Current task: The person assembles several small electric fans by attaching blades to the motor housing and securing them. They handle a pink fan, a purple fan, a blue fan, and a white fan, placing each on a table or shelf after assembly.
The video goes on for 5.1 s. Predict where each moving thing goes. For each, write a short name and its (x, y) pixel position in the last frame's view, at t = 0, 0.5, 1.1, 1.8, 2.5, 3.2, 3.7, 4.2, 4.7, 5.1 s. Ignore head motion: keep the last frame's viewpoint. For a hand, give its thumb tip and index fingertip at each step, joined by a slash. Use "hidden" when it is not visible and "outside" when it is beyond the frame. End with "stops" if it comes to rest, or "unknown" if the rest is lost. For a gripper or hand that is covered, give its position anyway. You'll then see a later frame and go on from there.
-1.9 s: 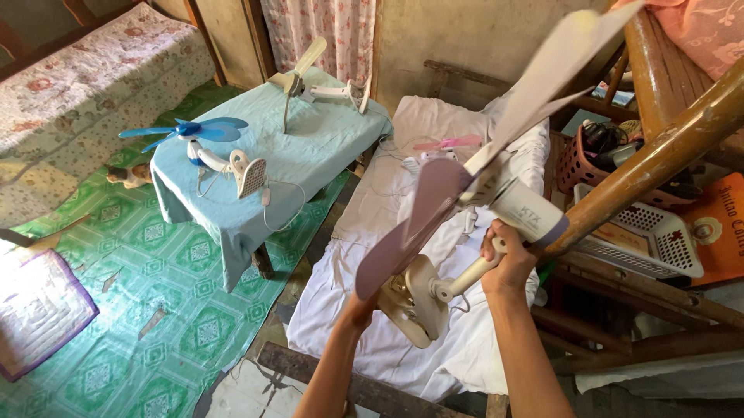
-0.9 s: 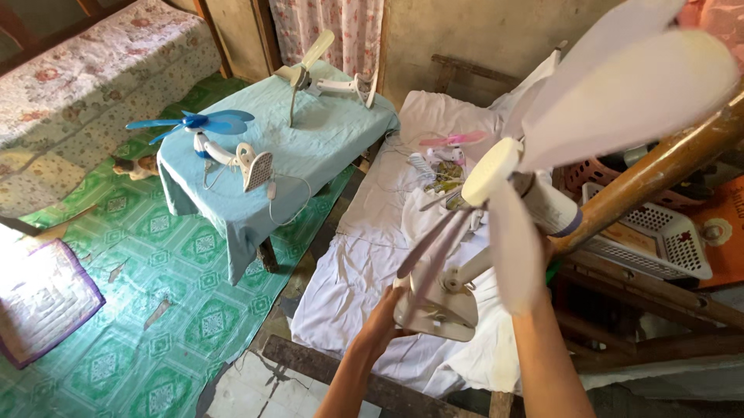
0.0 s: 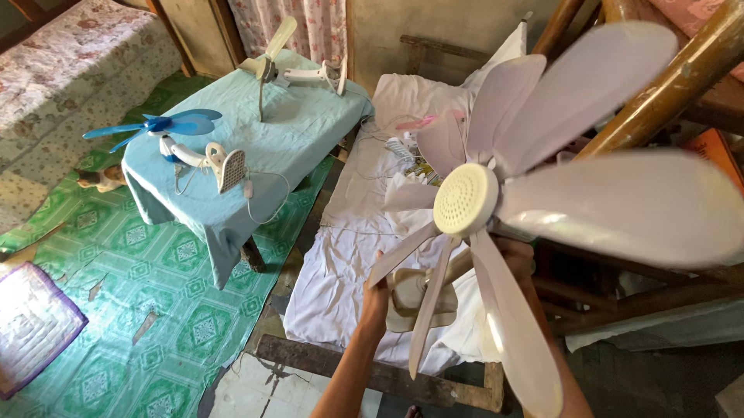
purple-bladed clip fan: (482, 215) (456, 225) (396, 274) (406, 311) (393, 323) (382, 296) (373, 316) (375, 333) (365, 323) (375, 323)
left hand: (384, 269)/(388, 258) (393, 291)/(380, 285) (354, 288)/(369, 270) (360, 304)/(375, 299) (367, 331)/(377, 331) (329, 326)/(358, 327) (332, 340)/(360, 322) (332, 333)/(363, 317) (277, 353)/(289, 347) (275, 329)/(289, 327)
right hand: (494, 239)/(490, 224) (463, 253)/(464, 240) (391, 308)/(391, 294) (383, 329)/(392, 321) (356, 331)/(369, 329) (364, 301)/(378, 308) (338, 323)/(365, 318) (343, 346)/(385, 336) (336, 351)/(373, 349) (350, 343)/(380, 344)

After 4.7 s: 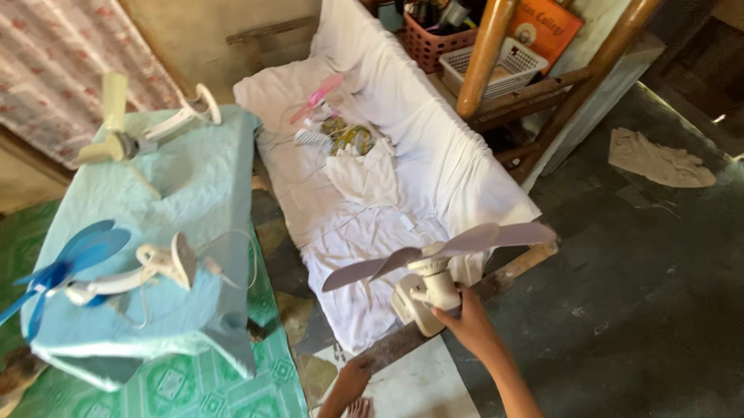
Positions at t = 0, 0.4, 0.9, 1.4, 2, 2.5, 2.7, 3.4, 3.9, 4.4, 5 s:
blue-bladed clip fan: (91, 284) (91, 284) (91, 284) (91, 284) (91, 284) (91, 284) (91, 284) (77, 255) (4, 247) (15, 207) outside
left hand: (371, 365)/(374, 354) (355, 349)/(361, 340) (384, 351)/(395, 329) (391, 316)/(389, 299) (204, 296)/(232, 278) outside/(17, 339) outside/(5, 332) outside/(8, 303) (18, 279)/(18, 237) (6, 234)/(33, 228) outside
right hand: (435, 309)/(454, 285) (431, 298)/(451, 280) (438, 314)/(453, 282) (438, 312)/(446, 273) (257, 282)/(246, 266) (56, 296)/(62, 294) (66, 297)/(84, 288) (70, 270)/(78, 270) outside outside (43, 293)/(55, 287)

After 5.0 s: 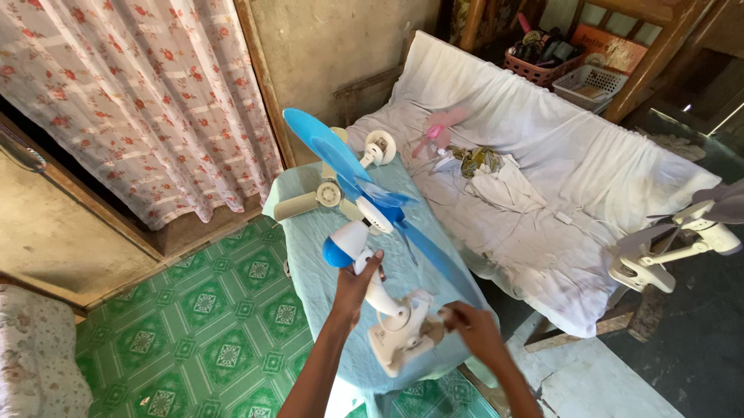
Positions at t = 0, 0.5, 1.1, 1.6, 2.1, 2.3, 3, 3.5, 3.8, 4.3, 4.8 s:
blue-bladed clip fan: (370, 238) (354, 223) (334, 218) (308, 221) (327, 203) (326, 204) (398, 186) (672, 281) outside outside outside
left hand: (381, 255)/(378, 261) (351, 229)/(358, 235) (345, 234)/(340, 236) (318, 222)/(324, 232) (327, 219)/(331, 221) (329, 222)/(326, 226) (398, 200)/(412, 207) (625, 265)/(643, 270) outside outside outside
right hand: (446, 317)/(443, 312) (423, 348)/(420, 349) (646, 257)/(629, 260) (483, 284)/(478, 281) (392, 304)/(380, 294) (413, 295)/(410, 305) (479, 325)/(466, 325) (609, 415)/(594, 397) outside outside outside

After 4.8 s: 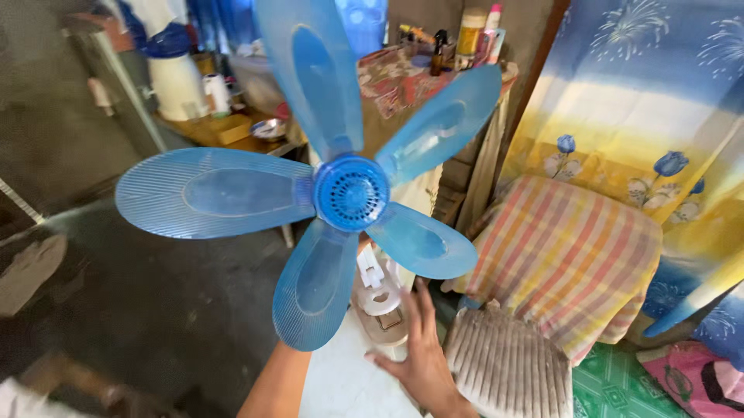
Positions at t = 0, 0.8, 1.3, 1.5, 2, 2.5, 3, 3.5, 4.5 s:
blue-bladed clip fan: (352, 209) (454, 126) (530, 123) (530, 90) (502, 58) (504, 56) (507, 55) (499, 37) (471, 32)
left hand: (335, 275)/(337, 264) (427, 156)/(431, 154) (500, 126)/(503, 121) (509, 104)/(510, 102) (478, 71)/(479, 72) (474, 77)/(472, 78) (473, 79)/(469, 79) (474, 66)/(470, 52) (467, 108)/(464, 101)
right hand: (372, 359)/(408, 290) (446, 234)/(441, 197) (509, 217)/(508, 195) (520, 191)/(516, 169) (508, 146)/(503, 122) (506, 138)/(502, 125) (515, 137)/(510, 123) (500, 129)/(498, 110) (501, 131)/(492, 103)

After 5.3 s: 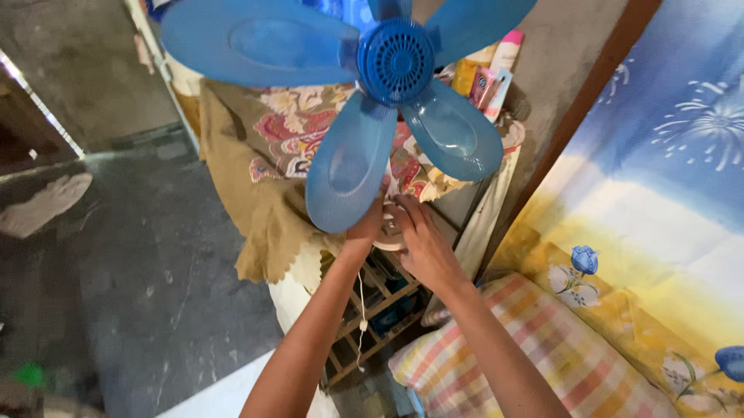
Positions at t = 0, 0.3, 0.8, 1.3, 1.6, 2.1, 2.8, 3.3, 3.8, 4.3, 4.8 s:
blue-bladed clip fan: (395, 81) (366, 74) (349, 127) (344, 93) (361, 102) (369, 102) (364, 88) (369, 86) (375, 92) (375, 92) hidden
left hand: (385, 179)/(380, 184) (378, 175)/(366, 169) (371, 171)/(357, 161) (373, 178)/(355, 166) (374, 184)/(359, 182) (373, 180)/(361, 182) (375, 176)/(360, 173) (376, 187)/(365, 180) (362, 214)/(364, 203) (224, 413)/(225, 373) unknown
right hand: (402, 251)/(389, 208) (409, 249)/(395, 206) (408, 246)/(395, 203) (408, 236)/(396, 213) (405, 236)/(396, 217) (395, 237)/(389, 219) (398, 246)/(395, 210) (401, 249)/(399, 214) (407, 254)/(412, 220) (324, 356)/(279, 353) outside

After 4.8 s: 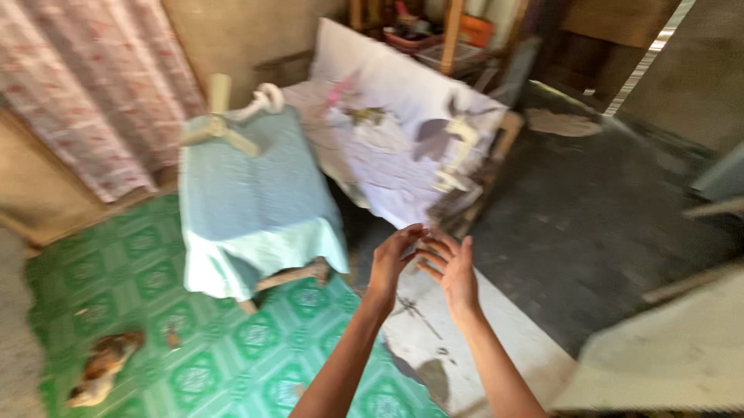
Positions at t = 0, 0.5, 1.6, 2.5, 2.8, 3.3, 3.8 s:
cream three-bladed fan: (227, 123) (227, 123) (227, 123) (227, 127) (224, 128) (182, 147) (131, 100)
left hand: (402, 232)/(419, 226) (256, 200)/(272, 192) (259, 109)/(266, 110) (232, 124)/(237, 126) (224, 143)/(225, 145) (191, 145)/(144, 141) (126, 102)/(80, 76)
right hand: (470, 239)/(430, 233) (298, 187)/(280, 195) (293, 96)/(293, 99) (264, 110)/(269, 92) (267, 115)/(279, 103) (249, 156)/(267, 153) (191, 152)/(205, 154)

